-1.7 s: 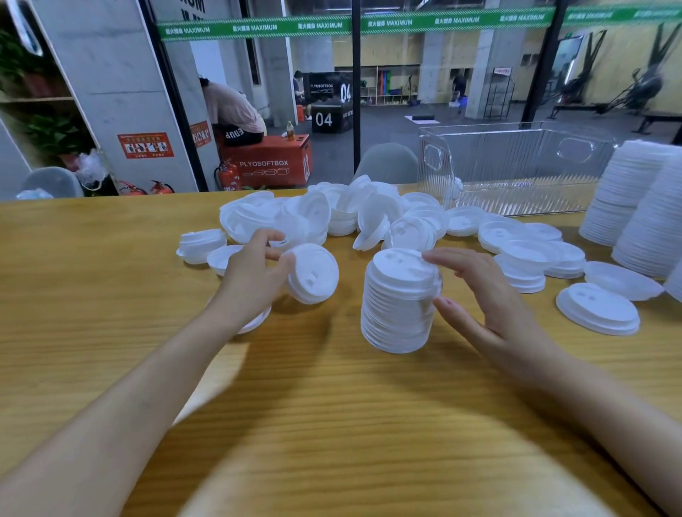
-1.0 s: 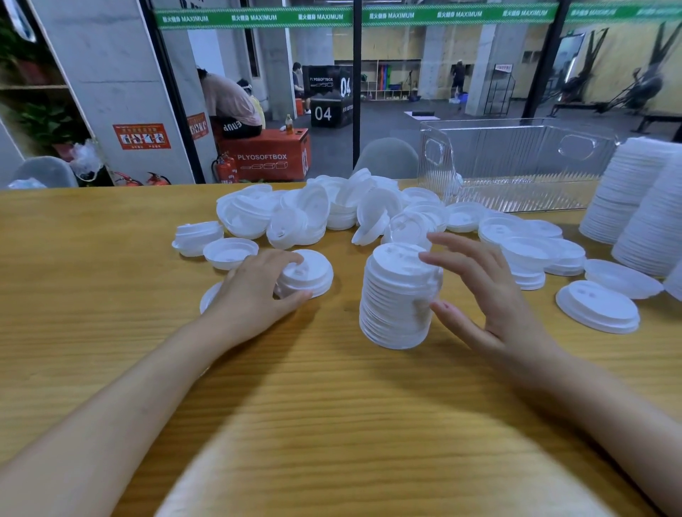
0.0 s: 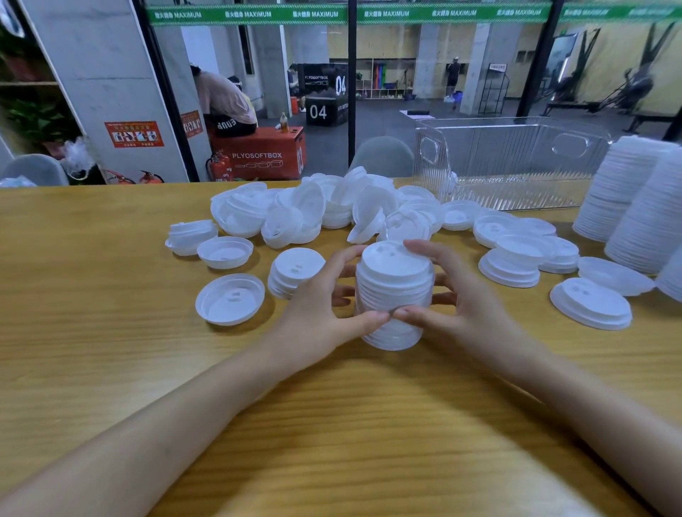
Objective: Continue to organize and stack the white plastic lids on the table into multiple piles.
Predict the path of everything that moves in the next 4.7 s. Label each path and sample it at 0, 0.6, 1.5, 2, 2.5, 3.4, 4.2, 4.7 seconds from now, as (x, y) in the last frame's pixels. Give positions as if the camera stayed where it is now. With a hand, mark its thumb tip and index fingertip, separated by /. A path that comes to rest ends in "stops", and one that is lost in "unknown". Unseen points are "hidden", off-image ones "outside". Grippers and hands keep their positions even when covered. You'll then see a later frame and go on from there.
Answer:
white plastic lid: (298, 265) (298, 265) (302, 264) (299, 256) (398, 243) (397, 261) (397, 261) hidden
white plastic lid: hidden hidden hidden hidden (296, 270) (296, 270) (302, 264) (389, 239)
left hand: (392, 319)/(373, 247) (383, 312)/(367, 239) (306, 277)/(296, 253) (304, 268)/(295, 245) (398, 267)/(391, 237) (303, 282)/(291, 241) (304, 278)/(297, 254) (376, 260)/(373, 230)
right hand: (394, 318)/(404, 246) (417, 297)/(408, 259) (438, 284)/(428, 246) (446, 276)/(435, 240) (452, 271)/(436, 238) (444, 279)/(423, 255) (442, 281)/(425, 252) (444, 281)/(435, 239)

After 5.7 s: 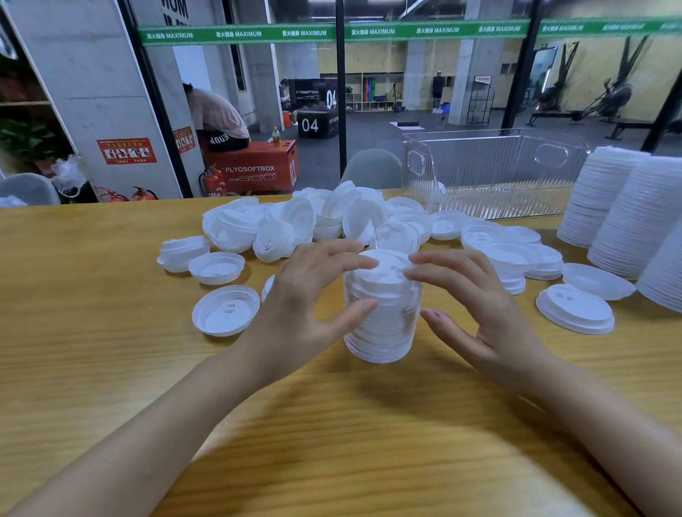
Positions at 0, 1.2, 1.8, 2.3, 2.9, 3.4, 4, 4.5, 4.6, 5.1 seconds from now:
white plastic lid: (269, 288) (297, 262) (378, 253) (382, 262) (384, 264) (384, 263) (383, 264) (383, 264) (383, 264) hidden
white plastic lid: (226, 310) (226, 310) (226, 310) (226, 310) (226, 310) (226, 310) (232, 304) (254, 246) (275, 238) (391, 253)
left hand: (373, 300)/(376, 263) (310, 275)/(291, 255) (378, 284)/(371, 248) (385, 293)/(375, 243) (389, 294)/(374, 242) (384, 288)/(370, 239) (266, 295)/(228, 263) (287, 263)/(253, 216) (307, 254)/(269, 211) (397, 287)/(377, 237)
right hand: (423, 299)/(406, 271) (423, 301)/(409, 263) (433, 290)/(426, 244) (427, 290)/(417, 261) (429, 288)/(418, 261) (426, 292)/(414, 259) (421, 301)/(416, 255) (420, 298)/(417, 251) (425, 296)/(420, 247) (438, 283)/(437, 237)

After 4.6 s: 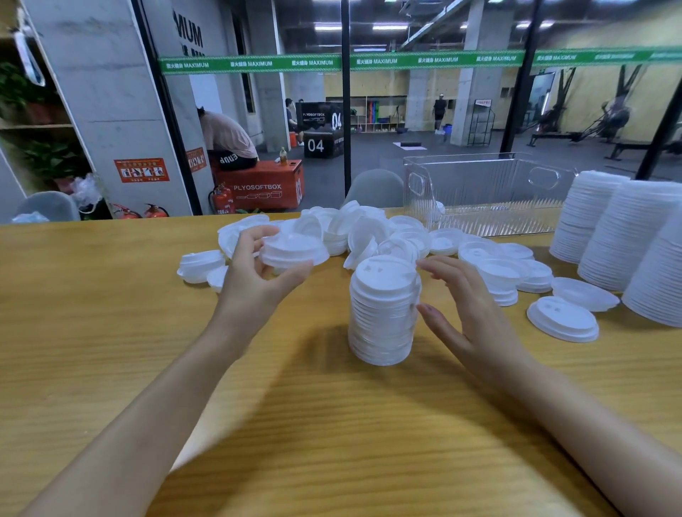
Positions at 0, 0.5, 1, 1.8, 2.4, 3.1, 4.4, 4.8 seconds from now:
tall stack of white lids: (384, 310) (384, 310) (384, 310) (379, 308) (316, 281) (329, 290) stops
white plastic lid: (293, 250) (391, 264) (390, 271) (380, 270) (313, 245) (325, 254) hidden hidden
white plastic lid: hidden hidden hidden hidden (387, 262) (385, 268) (325, 249) (327, 255)
left hand: (319, 265)/(285, 228) (397, 295)/(380, 251) (397, 308)/(378, 257) (389, 307)/(371, 255) (322, 286)/(297, 227) (329, 325)/(315, 252) (299, 281)/(307, 248) (305, 282)/(315, 261)
right hand: (422, 303)/(418, 260) (433, 292)/(432, 251) (421, 303)/(414, 271) (387, 361)/(388, 276) (358, 293)/(369, 244) (377, 295)/(388, 247) (340, 271)/(337, 250) (340, 278)/(339, 252)

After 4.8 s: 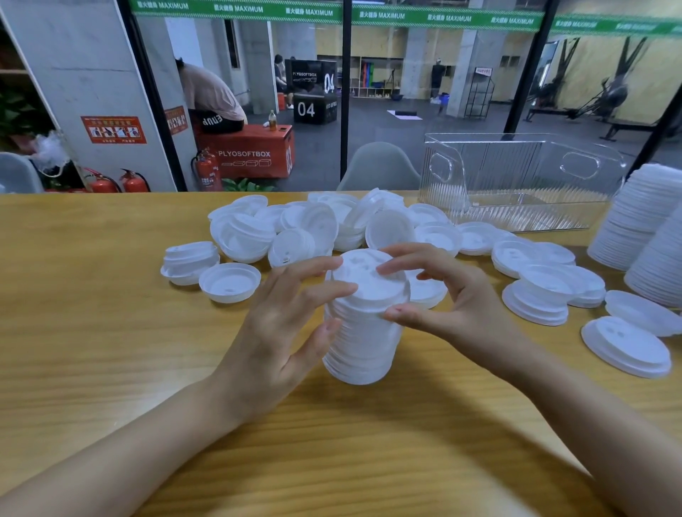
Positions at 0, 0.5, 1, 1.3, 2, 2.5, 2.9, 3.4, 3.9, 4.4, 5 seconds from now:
white plastic lid: hidden (422, 284) (427, 290) (423, 297) (416, 234) (369, 267) (369, 273) (371, 272) (371, 272) hidden hidden
white plastic lid: hidden hidden hidden hidden (428, 298) (428, 298) (428, 298) (425, 303) (419, 248) (374, 263) (372, 270)
left hand: (338, 312)/(350, 283) (335, 317)/(351, 283) (339, 314)/(352, 283) (338, 317)/(352, 285) (337, 313)/(332, 257) (338, 312)/(342, 266) (337, 318)/(348, 281) (338, 320)/(350, 283) (341, 317)/(349, 278) (339, 318)/(338, 263) (340, 320)/(348, 276)
right hand: (386, 311)/(380, 270) (426, 311)/(427, 287) (445, 274)/(443, 268) (426, 315)/(424, 283) (438, 252)/(425, 229) (385, 297)/(374, 257) (384, 305)/(378, 256) (424, 322)/(414, 287) (432, 262)/(419, 242) (381, 299)/(371, 256) (462, 231)/(420, 239)

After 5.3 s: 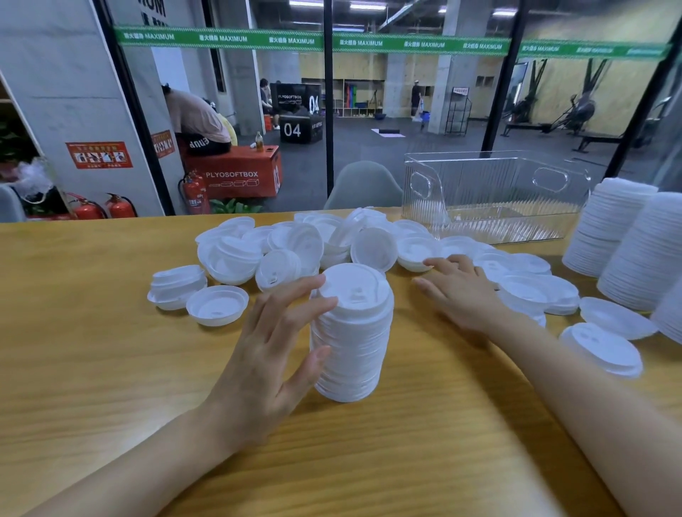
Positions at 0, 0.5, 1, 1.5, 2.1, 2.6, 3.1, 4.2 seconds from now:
white plastic lid: (419, 253) (418, 249) (430, 304) (431, 306) (427, 300) (417, 308) (379, 262) (353, 282)
few nested white lids: hidden hidden (432, 319) (429, 323) (425, 317) (407, 338) stops
left hand: (325, 341)/(333, 296) (325, 338)/(333, 297) (323, 342)/(331, 298) (324, 343)/(332, 296) (324, 341)/(331, 297) (324, 341)/(332, 298) (324, 335)/(315, 282) (319, 336)/(327, 290)
right hand: (418, 278)/(410, 284) (408, 269)/(411, 272) (465, 260)/(438, 282) (428, 321)/(428, 294) (429, 309)/(429, 292) (416, 316)/(415, 302) (402, 289)/(391, 258) (400, 314)/(397, 267)

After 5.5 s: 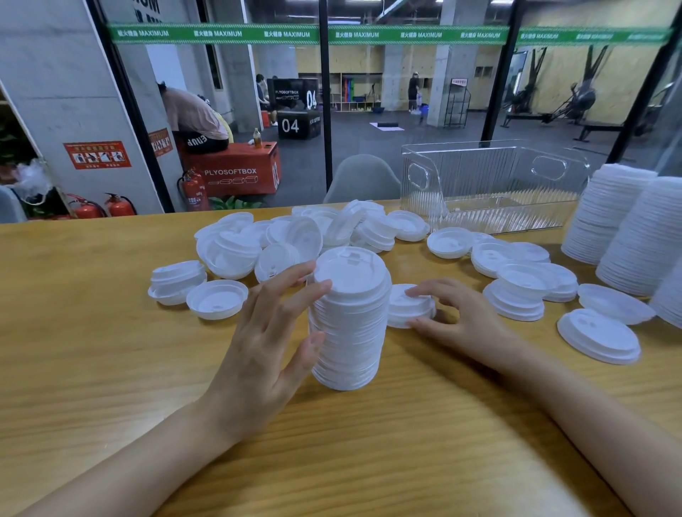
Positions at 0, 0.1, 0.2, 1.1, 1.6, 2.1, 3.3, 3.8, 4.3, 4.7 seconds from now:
few nested white lids: (410, 306) (412, 300) (414, 295) (390, 240) (347, 267) stops
wide white plastic lid: (598, 336) (598, 336) (598, 336) (598, 336) (598, 336) (598, 336) (598, 336) (591, 336) (518, 356) (512, 363)
short stack of white lids: (517, 293) (517, 293) (517, 293) (517, 293) (517, 293) (517, 293) (517, 293) (496, 303) (428, 330) (442, 331)
short stack of white lids: (559, 282) (559, 282) (559, 282) (559, 282) (559, 282) (559, 282) (559, 282) (569, 278) (485, 296) (477, 299)
white plastic lid: (530, 254) (530, 254) (530, 254) (530, 254) (530, 254) (530, 254) (530, 254) (530, 254) (467, 266) (478, 268)
white plastic lid: (450, 242) (450, 242) (450, 242) (450, 242) (450, 242) (450, 242) (450, 242) (450, 242) (414, 248) hidden
left hand: (319, 327)/(325, 281) (319, 327)/(325, 281) (319, 328)/(327, 281) (319, 326)/(319, 271) (330, 315)/(308, 244) (348, 310)/(325, 241) (552, 274)/(526, 249) (542, 256)/(533, 277) (463, 271)/(444, 285) (460, 262)/(445, 276)
right hand: (407, 324)/(405, 297) (409, 314)/(410, 291) (413, 307)/(409, 286) (410, 266)/(406, 232) (366, 302)/(354, 261) (354, 292)/(343, 254) (555, 294)/(555, 259) (572, 295)/(556, 274) (491, 300)/(482, 285) (477, 300)/(467, 284)

